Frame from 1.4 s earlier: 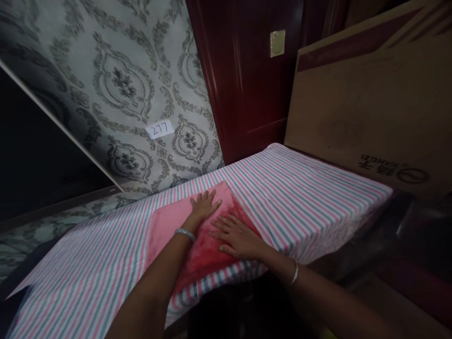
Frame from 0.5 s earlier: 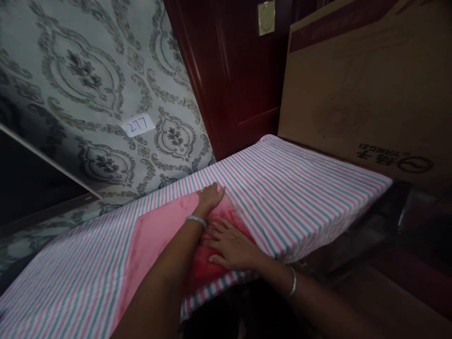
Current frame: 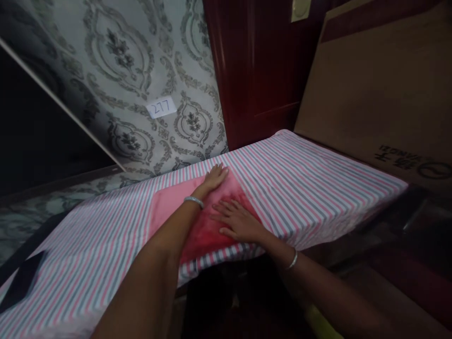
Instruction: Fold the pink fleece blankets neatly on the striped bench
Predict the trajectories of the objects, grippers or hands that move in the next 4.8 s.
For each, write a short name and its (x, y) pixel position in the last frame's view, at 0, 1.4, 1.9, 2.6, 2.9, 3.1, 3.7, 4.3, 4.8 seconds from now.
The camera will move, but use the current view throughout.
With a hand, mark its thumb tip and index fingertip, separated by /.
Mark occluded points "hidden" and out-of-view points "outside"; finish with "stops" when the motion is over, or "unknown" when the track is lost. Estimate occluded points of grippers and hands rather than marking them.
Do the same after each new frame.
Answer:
pink fleece blanket: (201, 211) (201, 211) (201, 211) (196, 219) (191, 218) (181, 209) (179, 224) (196, 216) (198, 216)
left hand: (226, 170)/(224, 166) (169, 269)/(167, 242) (156, 270)/(163, 246) (154, 271)/(155, 249) (145, 259)/(146, 245) (127, 235)/(127, 220) (107, 181)/(109, 180) (166, 185)/(162, 180) (176, 194)/(172, 190)
right hand: (217, 232)/(209, 217) (251, 239)/(238, 217) (257, 232)/(238, 216) (258, 231)/(240, 215) (255, 223)/(240, 209) (246, 196)/(236, 182) (222, 140)/(223, 139) (213, 168)/(214, 161) (212, 181)/(213, 176)

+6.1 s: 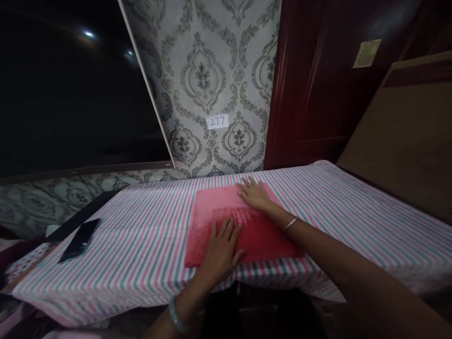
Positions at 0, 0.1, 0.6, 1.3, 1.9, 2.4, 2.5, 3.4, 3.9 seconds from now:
left hand: (243, 252)/(242, 227) (244, 254)/(243, 228) (243, 254)/(244, 233) (241, 255)/(242, 233) (229, 261)/(230, 240) (228, 260)/(230, 240) (228, 258)/(229, 238) (256, 211)/(261, 203) (252, 193)/(248, 187)
right hand: (238, 195)/(236, 188) (228, 204)/(223, 196) (218, 199)/(216, 191) (215, 198)/(214, 190) (197, 208)/(193, 201) (196, 203)/(194, 197) (196, 201)/(194, 193) (243, 237)/(235, 223) (243, 235)/(234, 218)

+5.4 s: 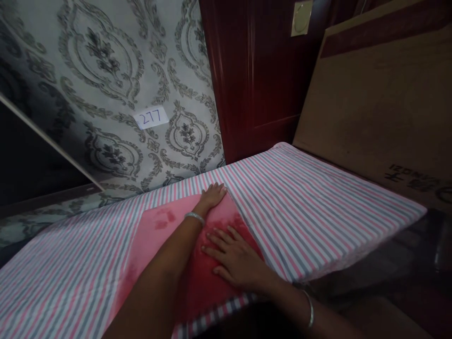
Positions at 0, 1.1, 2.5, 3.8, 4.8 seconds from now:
left hand: (226, 188)/(223, 185) (204, 221)/(206, 207) (176, 230)/(175, 215) (232, 211)/(231, 196) (226, 194)/(218, 182)
right hand: (210, 273)/(201, 249) (189, 285)/(179, 258) (164, 298)/(155, 275) (210, 264)/(201, 242) (211, 264)/(202, 242)

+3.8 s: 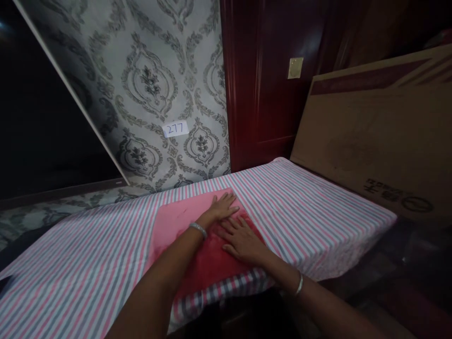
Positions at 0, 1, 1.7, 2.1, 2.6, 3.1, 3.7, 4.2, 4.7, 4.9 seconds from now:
left hand: (239, 208)/(237, 196) (234, 193)/(227, 184) (215, 213)/(214, 202) (208, 205)/(205, 196) (184, 242)/(180, 226) (181, 245)/(180, 230) (195, 278)/(187, 253) (193, 270)/(188, 246) (177, 265)/(170, 248) (207, 278)/(208, 251)
right hand: (221, 247)/(213, 231) (221, 248)/(213, 230) (210, 254)/(204, 235) (211, 252)/(204, 234) (230, 229)/(227, 216) (234, 231)/(230, 218) (202, 286)/(189, 265) (225, 234)/(222, 219) (231, 236)/(226, 223) (220, 262)/(210, 246)

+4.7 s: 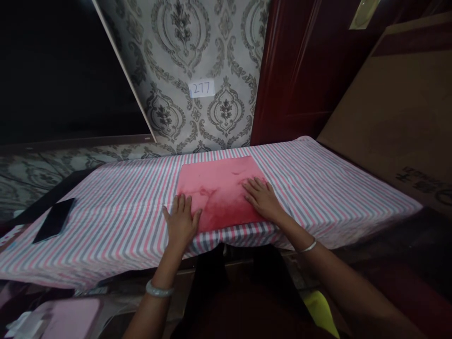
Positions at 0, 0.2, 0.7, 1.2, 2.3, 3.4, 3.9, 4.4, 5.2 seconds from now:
pink fleece blanket: (222, 191) (222, 191) (222, 191) (222, 191) (222, 191) (221, 193) (221, 158) (221, 184) (225, 189)
left hand: (198, 210)/(191, 197) (221, 222)/(224, 204) (220, 207)/(221, 192) (217, 207)/(216, 193) (172, 220)/(171, 200) (179, 212)/(182, 197) (158, 142)/(163, 147) (175, 158)/(181, 164) (189, 181)/(183, 176)
right hand: (245, 196)/(242, 186) (233, 213)/(226, 201) (233, 203)/(228, 191) (239, 202)/(237, 189) (274, 212)/(270, 192) (267, 202)/(257, 189) (283, 127)/(276, 136) (258, 147)/(252, 155) (256, 167)/(255, 162)

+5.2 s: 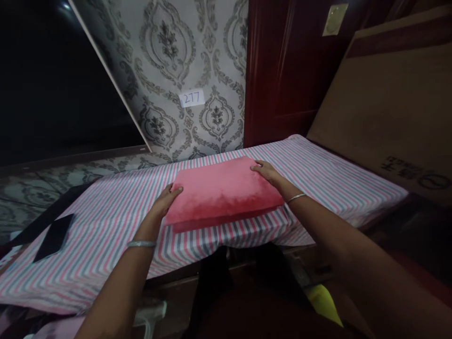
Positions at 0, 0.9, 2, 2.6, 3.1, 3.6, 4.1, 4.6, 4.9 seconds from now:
pink fleece blanket: (222, 192) (223, 196) (223, 192) (223, 192) (223, 192) (223, 192) (223, 192) (223, 192) (229, 200)
left hand: (185, 187)/(180, 183) (177, 216)/(174, 219) (205, 179)/(199, 172) (203, 179)/(197, 173) (219, 207)/(216, 191) (202, 224)/(201, 207) (184, 232)/(180, 213) (183, 232)/(184, 213) (186, 234)/(186, 213)
right hand: (250, 169)/(249, 164) (273, 194)/(268, 191) (228, 172)/(230, 164) (229, 173)/(231, 166) (229, 201)/(227, 187) (249, 213)/(246, 196) (236, 228)/(224, 207) (210, 232)/(196, 213) (212, 227)/(194, 210)

